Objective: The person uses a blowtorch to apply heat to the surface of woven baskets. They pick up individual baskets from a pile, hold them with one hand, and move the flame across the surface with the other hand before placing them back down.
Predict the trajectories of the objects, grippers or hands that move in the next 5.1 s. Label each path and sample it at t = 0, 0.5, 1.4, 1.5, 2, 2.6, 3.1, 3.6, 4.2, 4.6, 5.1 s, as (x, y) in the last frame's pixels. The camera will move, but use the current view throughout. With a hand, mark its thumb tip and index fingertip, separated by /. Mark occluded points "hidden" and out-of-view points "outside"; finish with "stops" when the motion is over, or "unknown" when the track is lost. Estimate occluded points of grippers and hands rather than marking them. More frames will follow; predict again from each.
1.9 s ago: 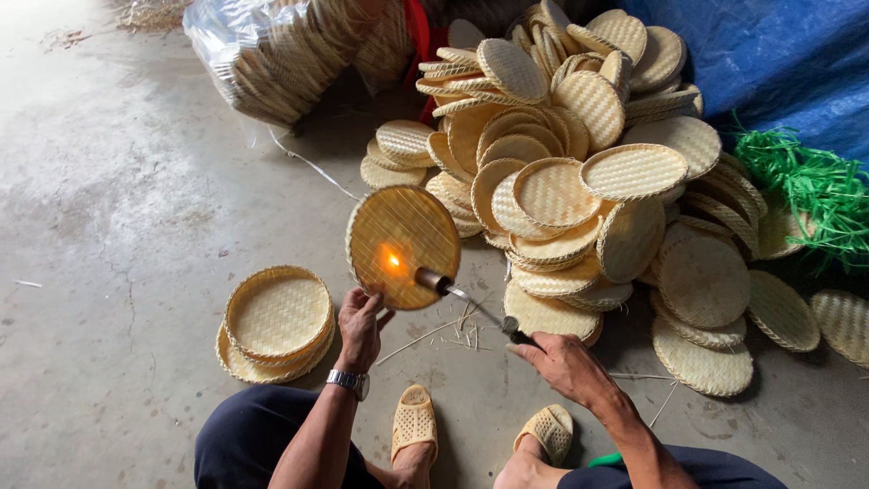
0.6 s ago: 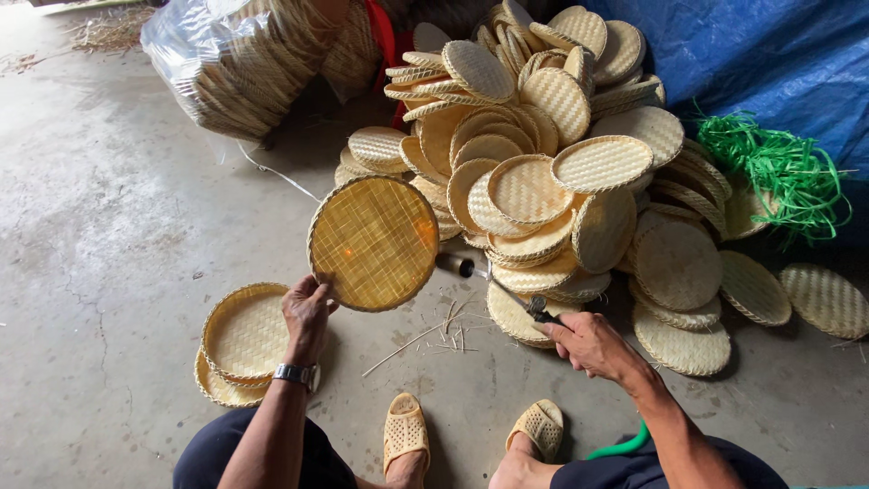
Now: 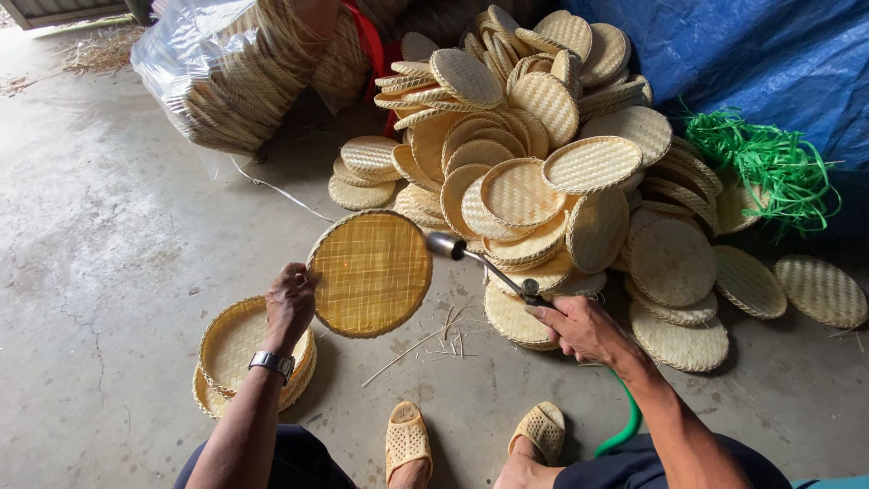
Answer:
blowtorch with green hose: (509, 281) (516, 294) (478, 303) (486, 291) (484, 296) (496, 294) (518, 284) (510, 288) (499, 309) (461, 341) (466, 309)
round woven bamboo basket: (369, 273) (365, 274) (383, 299) (381, 299) (372, 305) (381, 294) (371, 280) (367, 270) (337, 262) (355, 267) (352, 272)
left hand: (316, 275)/(308, 272) (335, 265)/(337, 259) (352, 296)/(357, 277) (342, 299)/(353, 282) (295, 290)/(331, 297) (310, 290)/(313, 298) (301, 296)/(310, 287) (290, 296)/(304, 287) (274, 296)/(284, 281) (288, 290)/(300, 282) (290, 272)/(302, 268)
right hand: (535, 309)/(555, 337) (550, 325)/(560, 352) (510, 329)/(517, 351) (510, 318)/(526, 347) (519, 318)/(533, 342) (529, 318)/(541, 344) (547, 312)/(565, 342) (540, 316)/(558, 345) (531, 340)/(541, 364) (497, 363)/(522, 383) (507, 338)/(512, 350)

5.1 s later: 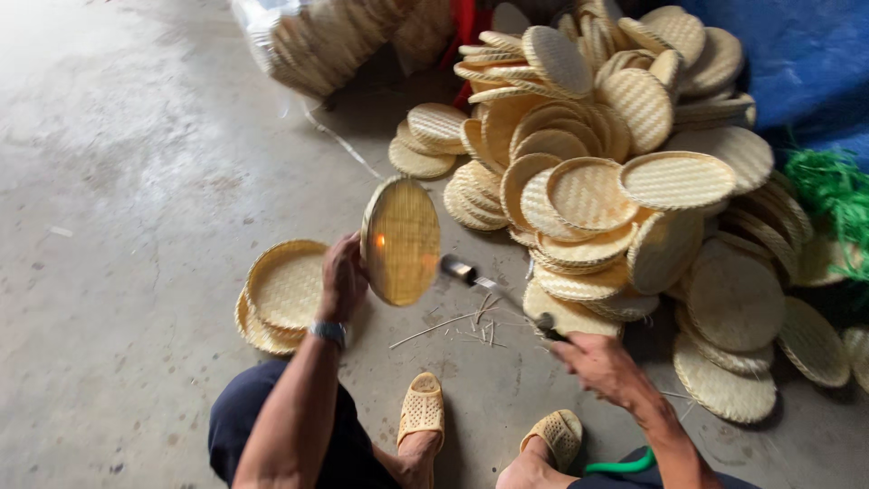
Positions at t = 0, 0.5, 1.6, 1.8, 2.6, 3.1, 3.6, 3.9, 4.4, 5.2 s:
blowtorch with green hose: (519, 308) (575, 283) (727, 287) (756, 306) (776, 331) (732, 308) (647, 314) (647, 312) (664, 317) (652, 292)
round woven bamboo basket: (402, 240) (291, 267) (290, 299) stops
round woven bamboo basket: (591, 194) (591, 194) (591, 194) (591, 194) (567, 244) (534, 262) (508, 210) (499, 216) (493, 210) (492, 221)
left hand: (353, 230)/(364, 229) (325, 309)/(310, 272) (538, 288)/(537, 266) (591, 308)/(586, 277) (573, 272)/(553, 249) (521, 284)/(516, 284) (493, 260)/(485, 249) (469, 266)/(455, 252) (440, 229)/(440, 211) (439, 237)/(439, 218)
right hand: (556, 349)/(556, 361) (603, 323)/(612, 346) (731, 337)/(720, 366) (760, 355)/(747, 384) (789, 389)/(775, 407) (746, 355)/(741, 381) (666, 358)/(678, 367) (678, 356)/(682, 363) (690, 360)/(699, 383) (678, 337)/(689, 365)

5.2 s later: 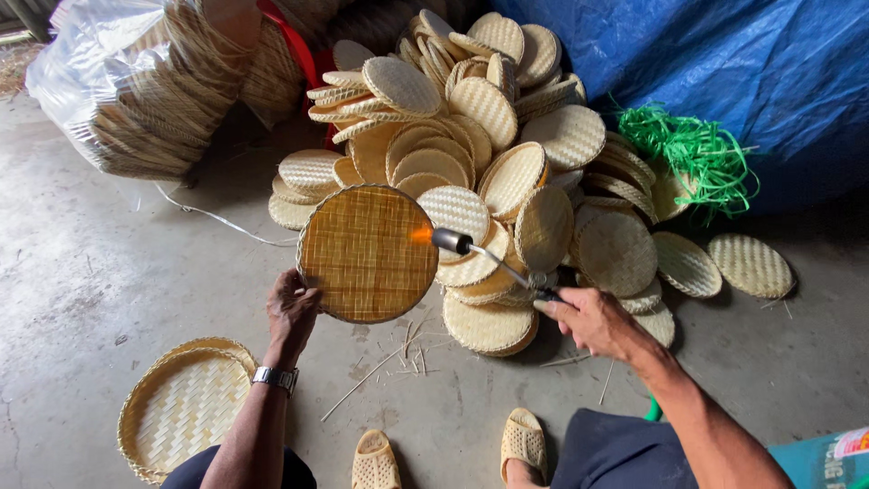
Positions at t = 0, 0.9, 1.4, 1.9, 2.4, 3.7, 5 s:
blowtorch with green hose: (515, 274) (520, 266) (463, 255) (476, 266) (547, 202) (526, 228) (455, 311)
round woven bamboo basket: (368, 254) (378, 266) (395, 284) (388, 285) (415, 257) (472, 335) (326, 240)
left hand: (315, 290)/(310, 271) (323, 293)/(319, 269) (342, 299)/(340, 278) (336, 300)/(333, 279) (386, 321)/(385, 308) (427, 287)/(423, 253) (280, 280)/(272, 267)
right hand: (546, 307)/(565, 327) (546, 295)/(563, 319) (501, 290)/(508, 306) (511, 300)/(522, 317) (533, 263)/(544, 268) (541, 284)/(556, 291) (490, 344)/(489, 327)

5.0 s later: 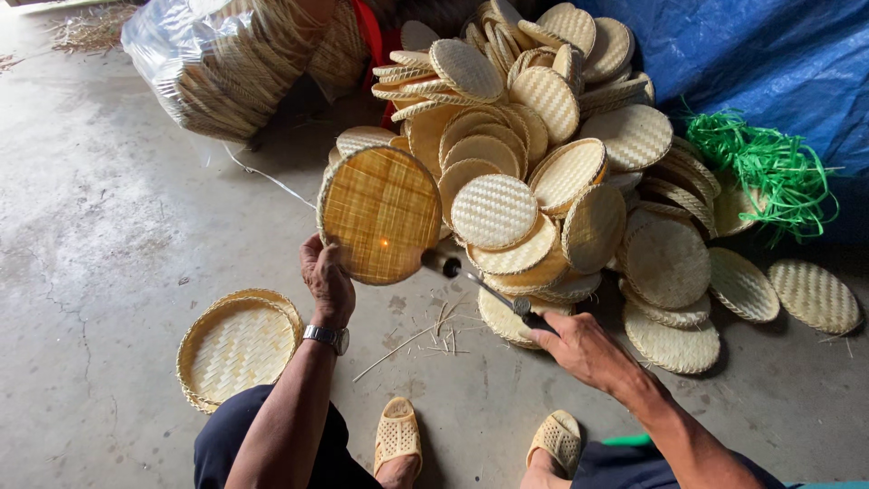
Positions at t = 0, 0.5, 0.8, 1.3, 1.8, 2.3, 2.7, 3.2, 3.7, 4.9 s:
blowtorch with green hose: (500, 297) (513, 272) (528, 274) (543, 276) (540, 271) (533, 272) (570, 286) (562, 296) (550, 291) (558, 305)
round woven bamboo basket: (380, 215) (379, 217) (384, 222) (392, 238) (400, 250) (414, 258) (408, 261) (423, 297) (431, 291) (414, 258)
left hand: (333, 247)/(327, 233) (328, 251)/(323, 237) (328, 248)/(322, 234) (330, 233)/(324, 226) (347, 230)/(340, 226) (368, 232)/(363, 230) (385, 231)/(385, 220) (420, 262)/(419, 242) (400, 273)/(406, 266) (345, 262)/(356, 252)
right hand: (532, 335)/(532, 318) (540, 308)/(559, 310) (552, 310)/(572, 323) (568, 312)/(592, 334) (563, 305)/(583, 328) (555, 312)/(556, 319) (596, 323)/(618, 342) (593, 336)/(605, 357) (570, 329)/(586, 353) (586, 334)/(606, 362)

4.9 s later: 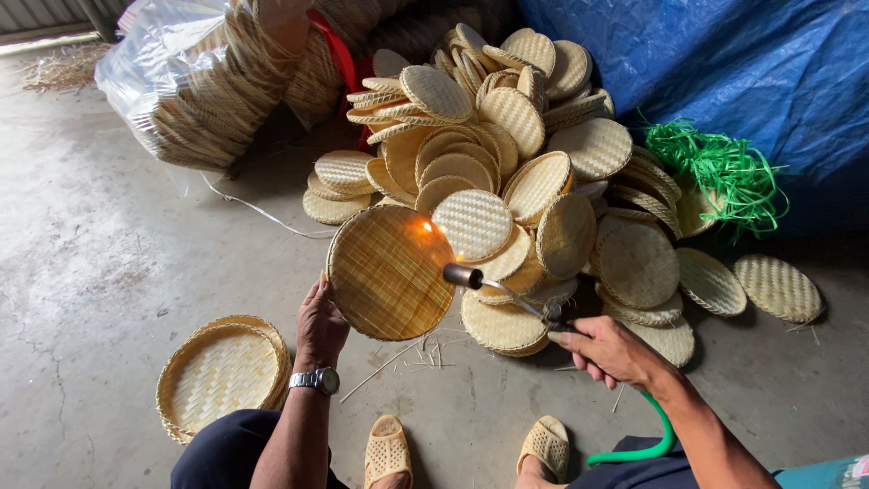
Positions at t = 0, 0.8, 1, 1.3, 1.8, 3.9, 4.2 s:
blowtorch with green hose: (528, 307) (499, 282) (476, 268) (516, 277) (522, 309) (621, 226) (626, 239)
round woven bamboo basket: (391, 272) (383, 261) (399, 269) (379, 255) (372, 247) (234, 375) (227, 378)
left hand: (323, 280)/(333, 269) (327, 280)/(330, 267) (335, 280)/(343, 267) (316, 278)/(320, 263) (307, 274)/(312, 260) (295, 363)/(285, 340) (382, 304)/(380, 278)
right hand: (555, 333)/(576, 359) (531, 319)/(541, 331) (520, 292)/(522, 299) (544, 304)/(565, 324) (558, 337)/(571, 346) (644, 288)/(652, 304) (647, 288)/(649, 304)

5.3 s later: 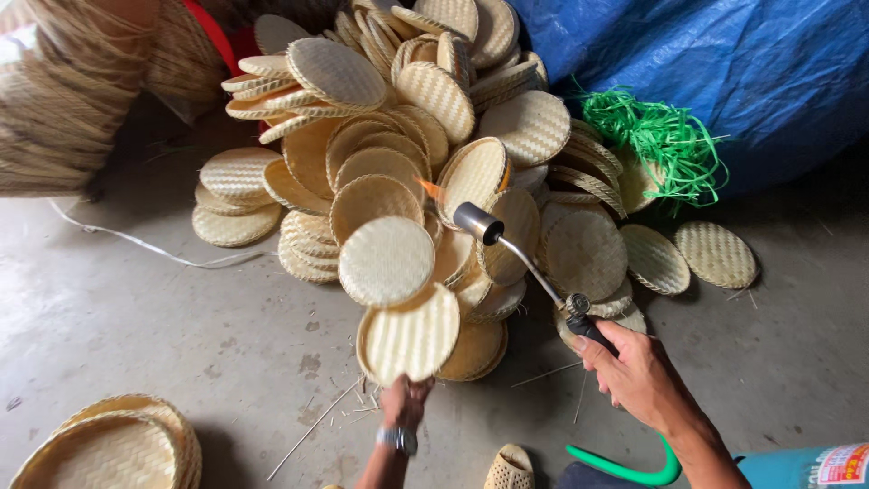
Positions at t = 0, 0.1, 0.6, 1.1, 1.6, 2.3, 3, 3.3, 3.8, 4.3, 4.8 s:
blowtorch with green hose: (546, 285) (535, 297) (481, 357) (478, 343) (483, 341) (488, 306) (488, 288) (481, 285) (430, 291) (424, 297) (444, 303)
round woven bamboo basket: (409, 334) (398, 364) (327, 330) (294, 291) (297, 280) (301, 297) (305, 313) (312, 322) (333, 331) (321, 328) (330, 309)
left hand: (408, 374)/(405, 364) (400, 404)/(397, 391) (337, 360)/(322, 360) (287, 335)/(272, 321) (255, 324)/(251, 299) (259, 337)/(256, 309) (258, 342)/(257, 317) (263, 347)/(264, 317) (285, 349)/(284, 326) (280, 345)/(276, 324) (291, 340)/(294, 321)
right hand: (575, 342)/(580, 353) (563, 347)/(572, 361) (520, 393)/(535, 394) (518, 382)/(521, 384) (522, 376)/(538, 391) (520, 343)/(541, 361) (523, 321)/(541, 343) (515, 318)/(536, 343) (472, 329)/(489, 348) (465, 335)/(478, 352) (478, 355)/(493, 377)

